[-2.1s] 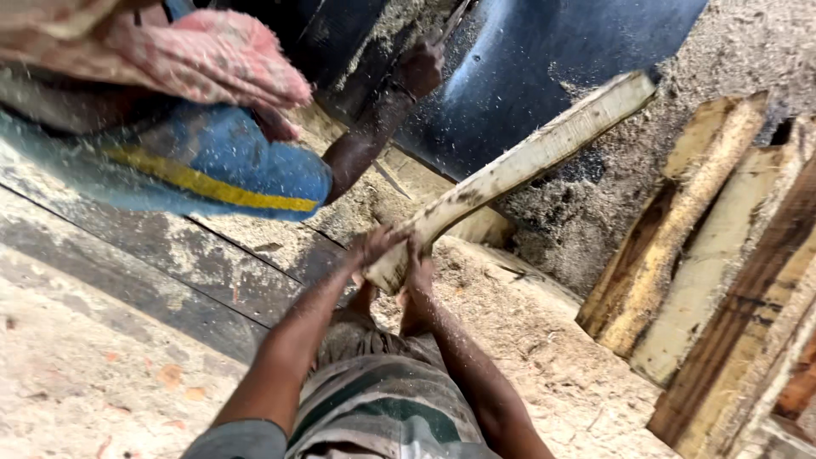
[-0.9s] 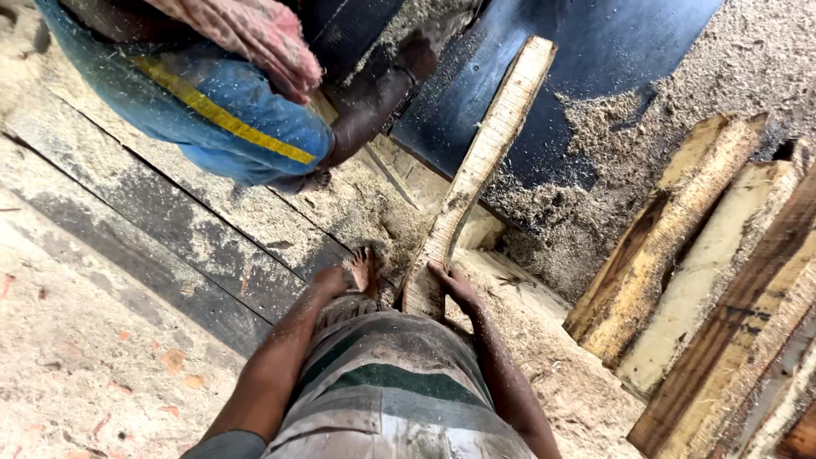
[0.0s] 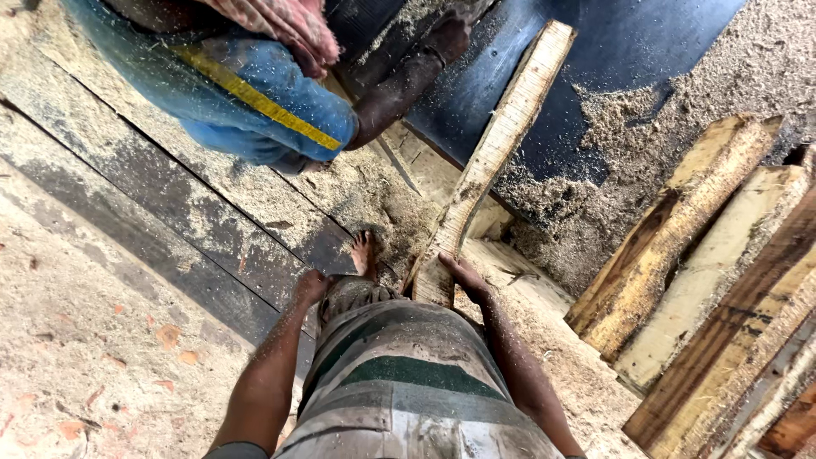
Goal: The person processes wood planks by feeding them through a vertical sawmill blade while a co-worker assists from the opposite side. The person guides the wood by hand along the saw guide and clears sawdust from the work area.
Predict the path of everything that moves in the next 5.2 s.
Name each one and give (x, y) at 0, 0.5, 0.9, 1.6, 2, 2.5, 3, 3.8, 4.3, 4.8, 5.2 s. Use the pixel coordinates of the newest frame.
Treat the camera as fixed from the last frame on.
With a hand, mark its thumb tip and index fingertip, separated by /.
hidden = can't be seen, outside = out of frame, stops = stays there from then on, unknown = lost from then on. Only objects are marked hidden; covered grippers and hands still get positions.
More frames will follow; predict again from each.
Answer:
pale curved wood plank: (491, 156) (487, 151) (482, 150) (516, 134) (521, 140) (497, 180) (489, 173) (452, 143) (510, 48) (525, 18) (521, 49)
left hand: (344, 273)/(330, 282) (350, 270)/(339, 274) (357, 267)/(344, 268) (385, 265)/(376, 265) (381, 262)/(368, 259) (395, 279)/(386, 277) (440, 281)/(426, 267) (372, 237)/(369, 236) (449, 169)/(432, 109) (472, 131)/(462, 56) (445, 145)/(452, 103)
right hand: (443, 256)/(442, 259) (441, 253)/(449, 255) (443, 251)/(447, 250) (473, 238)/(469, 250) (474, 242)/(461, 251) (458, 273)/(461, 267) (435, 228)/(489, 215) (381, 193)/(429, 169) (445, 127)/(490, 127) (489, 68)/(517, 74) (490, 121)/(497, 114)

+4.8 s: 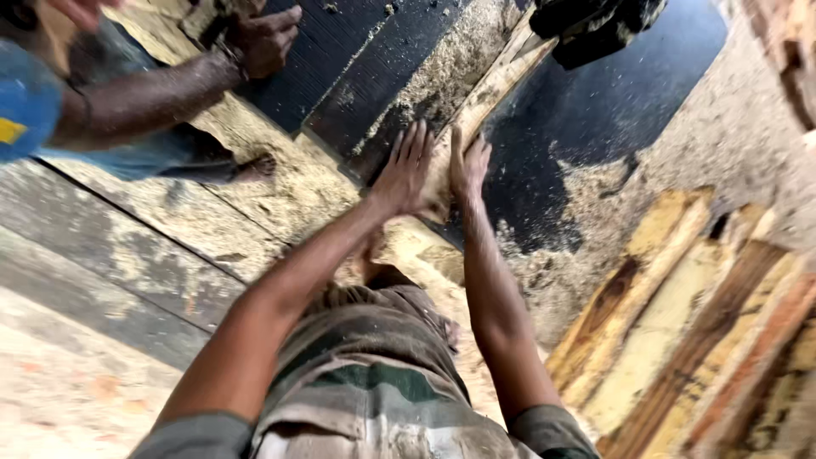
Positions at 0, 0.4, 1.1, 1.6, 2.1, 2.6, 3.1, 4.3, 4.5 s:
pale curved wood plank: (485, 102) (482, 132) (537, 95) (560, 111) (484, 163) (377, 188) (433, 131) (470, 123) (481, 107)
left hand: (439, 207)/(426, 139) (414, 220)/(418, 182) (470, 190)/(475, 163) (313, 312)/(304, 305) (369, 263)/(357, 246) (286, 319)/(288, 302) (363, 258)/(345, 209) (411, 182)/(431, 157) (429, 154)/(452, 125)
right hand: (453, 140)/(481, 140) (456, 194)/(463, 185) (553, 95)/(563, 95) (507, 201)/(540, 195) (447, 178)/(501, 175) (313, 248)/(369, 242) (371, 182)/(419, 179) (466, 166)/(467, 153) (492, 136)/(490, 126)

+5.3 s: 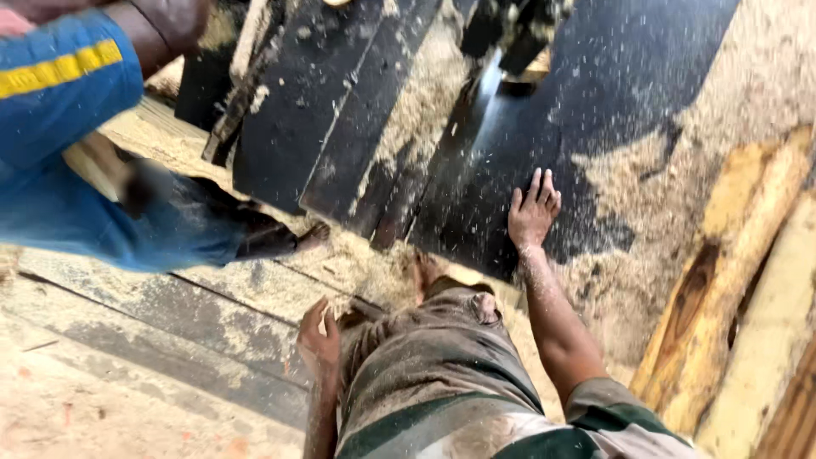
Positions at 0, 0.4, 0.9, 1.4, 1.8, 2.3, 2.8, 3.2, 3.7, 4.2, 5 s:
pale curved wood plank: (534, 66) (485, 165) (390, 221) (423, 156) (464, 98) (460, 145) (470, 99) (496, 44) hidden hidden hidden
yellow-brown bark-edged wood plank: (720, 287) (720, 287) (720, 287) (720, 287) (720, 287) (720, 287) (720, 287) (720, 287) (720, 287) (720, 287) (685, 231)
left hand: (330, 311)/(327, 300) (381, 317)/(372, 296) (354, 362)/(356, 341) (387, 277)/(371, 245) (450, 188)/(432, 147) (434, 239)/(425, 208) (427, 167)/(434, 133) (380, 286)/(380, 272) (315, 383)/(306, 384) (377, 291)/(367, 282) (614, 281)/(586, 279)
right hand: (523, 183)/(544, 168) (467, 206)/(500, 194) (343, 312)/(381, 286) (385, 218)/(420, 201) (440, 126)/(471, 117) (446, 200)/(449, 190) (491, 114)/(498, 110) (516, 34)/(552, 38) (591, 289)/(635, 312) (620, 409)/(588, 395) (615, 317)/(595, 297)

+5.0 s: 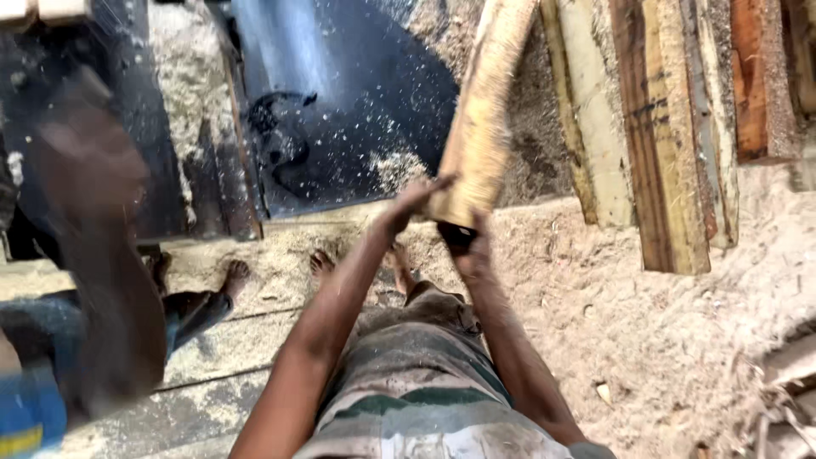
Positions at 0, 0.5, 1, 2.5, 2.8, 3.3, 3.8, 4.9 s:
yellow-brown bark-edged wood plank: (485, 102) (394, 167) (322, 277) (258, 97) (266, 117) (266, 105) (248, 49) (242, 18)
left hand: (451, 184)/(441, 194) (340, 284)/(335, 268) (334, 412)/(325, 403) (263, 172)/(231, 152) (278, 174)/(243, 161) (270, 201)/(261, 189) (242, 134)/(231, 125) (329, 372)/(335, 374)
right hand: (478, 210)/(464, 202) (395, 248)/(397, 237) (344, 362)/(349, 350) (285, 120)/(295, 119) (288, 121)/(298, 131) (313, 179)/(334, 162) (272, 115)/(290, 94) (256, 8)/outside

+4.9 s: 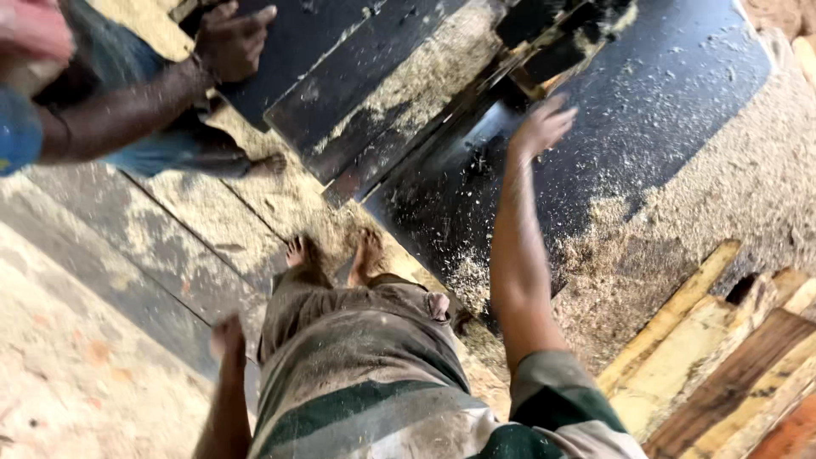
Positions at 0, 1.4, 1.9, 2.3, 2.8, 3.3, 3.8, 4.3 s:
yellow-brown bark-edged wood plank: (532, 79) (431, 175) (384, 146) (426, 101) (495, 86) (470, 103) (493, 72) (526, 65)
left hand: (243, 305)/(241, 310) (326, 248)/(325, 220) (273, 249)/(272, 230) (337, 218)/(336, 174) (462, 156)/(461, 74) (403, 148)/(404, 130) (442, 83)/(442, 73) (374, 142)/(372, 136)
right hand: (549, 92)/(574, 100) (362, 197)/(424, 194) (288, 185)/(356, 184) (350, 137)/(415, 136) (465, 74)/(531, 77) (437, 172)/(450, 162) (474, 115)/(485, 109) (567, 42)/(570, 44)

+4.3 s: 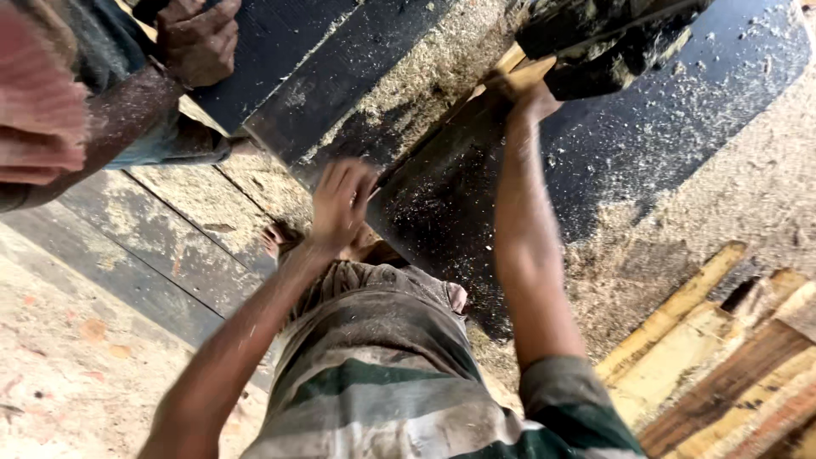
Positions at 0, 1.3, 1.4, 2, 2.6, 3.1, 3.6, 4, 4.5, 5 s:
yellow-brown bark-edged wood plank: (525, 73) (407, 209) (387, 216) (415, 153) (427, 111) (421, 109) (451, 67) (473, 64) (492, 69) (459, 103)
left hand: (373, 176)/(372, 169) (326, 297)/(315, 244) (304, 307)/(297, 277) (314, 257)/(321, 227) (401, 187)/(395, 114) (351, 165)/(356, 149) (387, 120)/(390, 106) (438, 76)/(441, 70) (332, 204)/(332, 201) (285, 216)/(288, 210)
right hand: (568, 59)/(571, 59) (363, 222)/(414, 214) (330, 240)/(386, 238) (349, 178)/(398, 179) (415, 95)/(467, 97) (385, 184)/(397, 169) (422, 142)/(435, 129) (473, 100)/(483, 86) (528, 70)/(530, 67) (522, 141)/(525, 132)

